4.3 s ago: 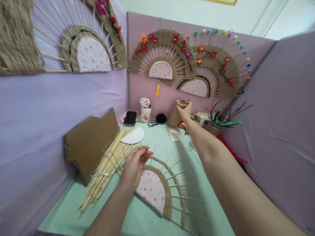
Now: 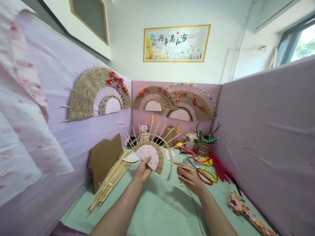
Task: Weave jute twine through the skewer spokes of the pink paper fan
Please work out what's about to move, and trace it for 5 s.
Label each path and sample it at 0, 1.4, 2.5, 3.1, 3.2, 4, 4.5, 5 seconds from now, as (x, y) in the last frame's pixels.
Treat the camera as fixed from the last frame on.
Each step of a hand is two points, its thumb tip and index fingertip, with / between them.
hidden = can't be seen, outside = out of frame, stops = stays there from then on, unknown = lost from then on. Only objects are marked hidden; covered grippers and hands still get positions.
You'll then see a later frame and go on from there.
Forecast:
loose jute twine strand: (190, 190) (197, 188) (178, 180) (191, 190) (192, 190) (175, 190) (194, 190) (192, 192)
right hand: (179, 168)/(174, 165) (194, 181)/(190, 178) (184, 189)/(178, 180) (187, 190)/(187, 184) (187, 191)/(188, 183) (175, 193)/(173, 195) (195, 194)/(193, 193) (192, 195)/(190, 197)

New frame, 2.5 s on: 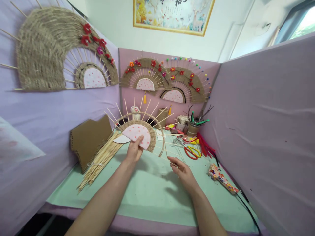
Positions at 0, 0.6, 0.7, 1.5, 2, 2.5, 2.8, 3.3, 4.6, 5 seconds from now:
pink paper fan with skewer spokes: (140, 134) (139, 133) (139, 133) (141, 135) (139, 135) (139, 135) (143, 136) (148, 144) (147, 144) (146, 146)
loose jute twine strand: (168, 158) (179, 166) (180, 166) (164, 166) (182, 165) (180, 167) (162, 169) (167, 173) (175, 167) (175, 170)
left hand: (143, 137)/(138, 130) (142, 136)/(136, 130) (141, 136)/(136, 130) (142, 138)/(138, 132) (141, 137)/(138, 132) (141, 137)/(137, 132) (144, 139)/(141, 133) (148, 145)/(147, 140) (163, 155)/(167, 151) (165, 161)/(173, 157)
right hand: (173, 165)/(168, 158) (176, 166)/(177, 161) (176, 166)/(177, 160) (165, 170)/(163, 170) (183, 169)/(181, 168) (181, 170)/(179, 171) (163, 171)/(160, 174) (170, 180)/(168, 165) (174, 166)/(172, 167) (175, 169)/(173, 174)

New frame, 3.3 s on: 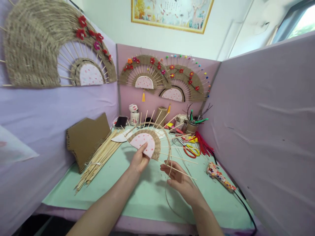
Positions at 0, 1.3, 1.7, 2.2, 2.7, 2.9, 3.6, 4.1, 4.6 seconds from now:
pink paper fan with skewer spokes: (147, 142) (146, 143) (145, 145) (147, 145) (146, 144) (145, 142) (143, 142) (153, 147) (150, 145)
loose jute twine strand: (166, 172) (174, 166) (174, 169) (180, 170) (189, 173) (213, 167) (194, 155) (183, 150) (202, 156)
left hand: (147, 143)/(146, 138) (162, 154)/(166, 150) (165, 160)/(173, 156) (164, 162)/(171, 153) (163, 162)/(170, 154) (161, 159)/(169, 154) (158, 161)/(165, 147) (165, 174)/(176, 160) (161, 170)/(172, 159)
right hand: (169, 179)/(167, 163) (174, 165)/(171, 166) (175, 168)/(172, 173) (179, 169)/(180, 174) (192, 181)/(190, 178) (212, 169)/(212, 171) (192, 150)/(192, 151) (183, 148)/(183, 151) (201, 153)/(204, 158)

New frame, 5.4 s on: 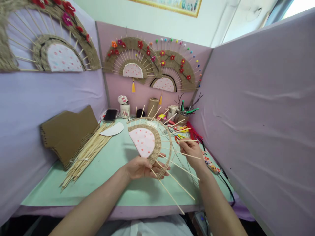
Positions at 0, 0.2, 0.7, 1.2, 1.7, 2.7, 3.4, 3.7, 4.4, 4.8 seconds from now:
pink paper fan with skewer spokes: (148, 141) (149, 142) (143, 143) (144, 146) (147, 150) (138, 143) (139, 147) (137, 145) (124, 131) (129, 143)
loose jute twine strand: (178, 142) (175, 141) (186, 147) (186, 143) (171, 133) (184, 144) (182, 145) (183, 154) (172, 113) (169, 131)
left hand: (152, 169)/(165, 158) (150, 170)/(165, 160) (138, 172)/(153, 164) (135, 179)/(153, 172) (138, 181)/(153, 171) (134, 145)/(140, 143) (133, 147)/(141, 146) (130, 146)/(138, 146) (118, 133)/(126, 130) (123, 145)/(131, 141)
right hand: (180, 141)/(181, 144) (174, 140)/(175, 143) (187, 147)/(189, 145) (186, 142)/(189, 141) (170, 136)/(170, 131) (183, 143)/(186, 139) (181, 146)/(185, 144) (183, 153)/(182, 154) (173, 111)/(173, 113) (168, 130)/(169, 131)

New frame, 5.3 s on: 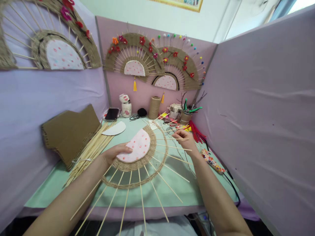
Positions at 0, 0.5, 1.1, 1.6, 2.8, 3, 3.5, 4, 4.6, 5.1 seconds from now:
pink paper fan with skewer spokes: (139, 149) (139, 150) (141, 158) (145, 160) (139, 167) (139, 167) (138, 168) stops
loose jute twine strand: (174, 136) (180, 136) (186, 131) (167, 133) (171, 127) (177, 114) (161, 109) (147, 109) (160, 113) (165, 114)
left hand: (132, 152)/(140, 146) (133, 152)/(140, 147) (134, 159)/(142, 154) (138, 164)/(145, 159) (152, 128)/(158, 127) (152, 129)/(158, 127) (151, 130)/(158, 128) (151, 131)/(156, 122) (152, 132)/(154, 127) (151, 133)/(153, 128)
right hand: (173, 135)/(175, 137) (180, 134)/(182, 136) (187, 132)/(186, 132) (163, 132)/(165, 135) (174, 130)/(173, 130) (176, 116)/(177, 117) (159, 111)/(161, 112) (146, 111)/(148, 110) (158, 114)/(161, 115) (165, 116)/(166, 117)

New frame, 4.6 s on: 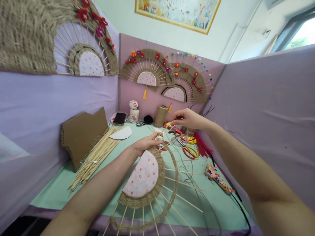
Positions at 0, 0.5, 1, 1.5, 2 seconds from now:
loose jute twine strand: (172, 123) (175, 124) (174, 124) (172, 149) (166, 149)
left hand: (163, 141)/(164, 136) (162, 141)/(163, 137) (162, 141)/(162, 137) (161, 142)/(161, 138) (156, 138)/(154, 136)
right hand: (170, 124)/(172, 125) (176, 126)/(176, 127) (173, 124)/(173, 126) (173, 151)/(171, 151) (167, 153)/(166, 151)

